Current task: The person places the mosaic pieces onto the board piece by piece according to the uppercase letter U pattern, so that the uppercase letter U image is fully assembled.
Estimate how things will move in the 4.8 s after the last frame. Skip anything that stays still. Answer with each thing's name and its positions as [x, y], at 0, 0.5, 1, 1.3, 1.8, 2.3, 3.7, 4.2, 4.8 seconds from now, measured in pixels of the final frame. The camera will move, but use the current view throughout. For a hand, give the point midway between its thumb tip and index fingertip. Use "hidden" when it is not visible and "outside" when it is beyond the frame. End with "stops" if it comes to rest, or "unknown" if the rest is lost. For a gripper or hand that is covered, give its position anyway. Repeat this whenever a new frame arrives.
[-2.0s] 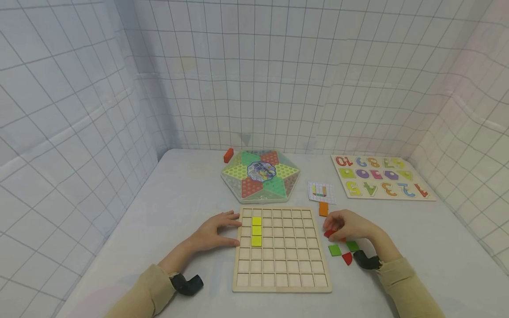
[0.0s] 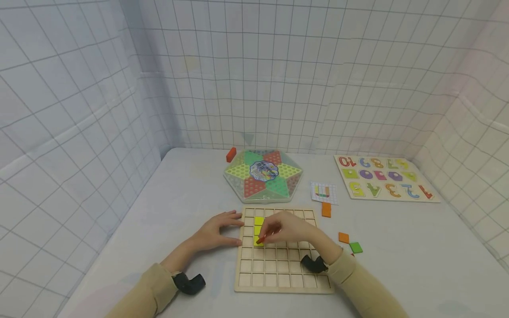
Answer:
red quarter-circle mosaic piece: [261, 239] [263, 249] [264, 254] [264, 253] [262, 252] stops
right hand: [254, 240] [255, 249] [257, 255] [256, 254] [256, 254] [254, 254] [252, 252] [254, 249] [278, 227]

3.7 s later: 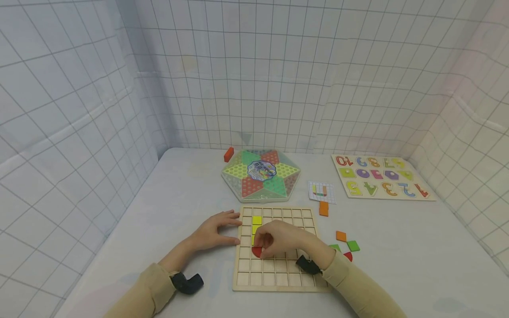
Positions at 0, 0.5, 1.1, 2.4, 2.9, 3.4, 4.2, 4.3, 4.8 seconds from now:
right hand: [250, 252] [252, 248] [275, 227] [322, 230] [324, 233] [325, 236] [326, 242] [326, 242] [326, 246]

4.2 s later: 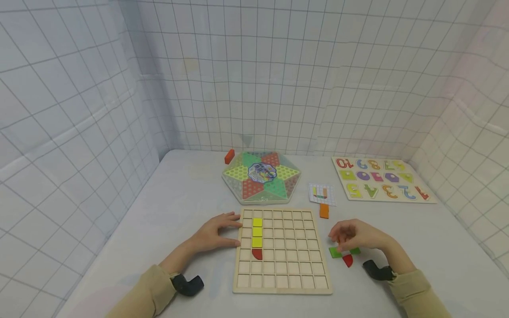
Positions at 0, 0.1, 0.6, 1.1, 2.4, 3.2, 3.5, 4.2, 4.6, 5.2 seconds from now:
green square mosaic piece: [335, 253] [335, 253] [334, 252] [334, 251] [334, 248] [326, 239] [318, 233] [283, 240] [274, 246] [268, 253]
right hand: [326, 244] [326, 244] [327, 248] [326, 250] [326, 249] [318, 239] [309, 235] [274, 240] [265, 247] [259, 253]

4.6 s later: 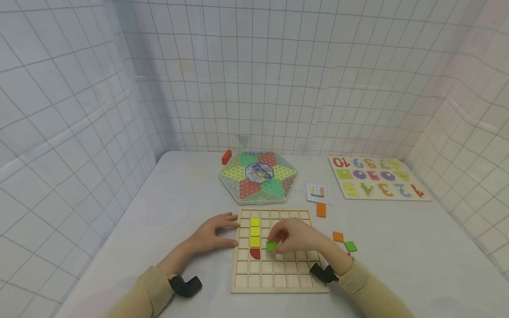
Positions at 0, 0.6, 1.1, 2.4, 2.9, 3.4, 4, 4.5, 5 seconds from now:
right hand: [263, 247] [257, 253] [257, 253] [258, 254] [269, 237] [308, 222] [331, 225] [335, 229] [336, 232]

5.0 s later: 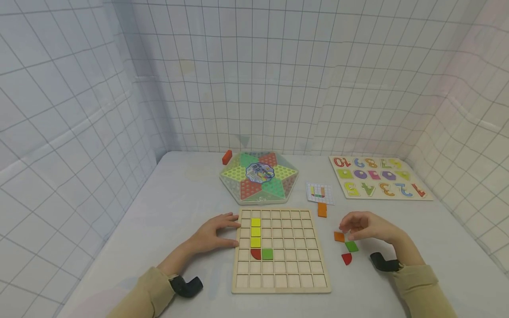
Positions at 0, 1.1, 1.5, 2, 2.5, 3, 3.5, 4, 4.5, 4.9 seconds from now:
green square mosaic piece: [352, 246] [351, 246] [351, 246] [350, 246] [350, 247] [351, 242] [348, 240] [346, 235] [326, 226] [305, 228]
right hand: [337, 232] [341, 239] [342, 241] [341, 243] [341, 244] [342, 242] [340, 239] [336, 234] [317, 227] [296, 228]

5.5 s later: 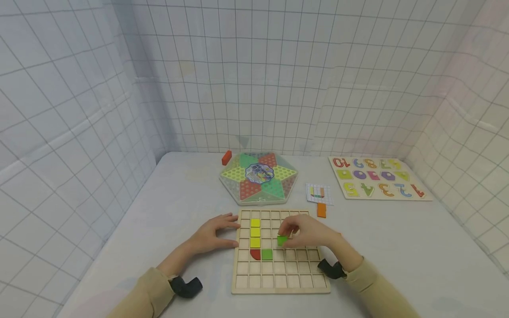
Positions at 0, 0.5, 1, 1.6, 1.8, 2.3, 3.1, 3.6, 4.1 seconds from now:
green square mosaic piece: [282, 239] [278, 250] [278, 252] stops
right hand: [273, 241] [269, 250] [269, 253] [269, 254] [269, 254] [268, 255] [284, 236] [310, 224] [328, 231]

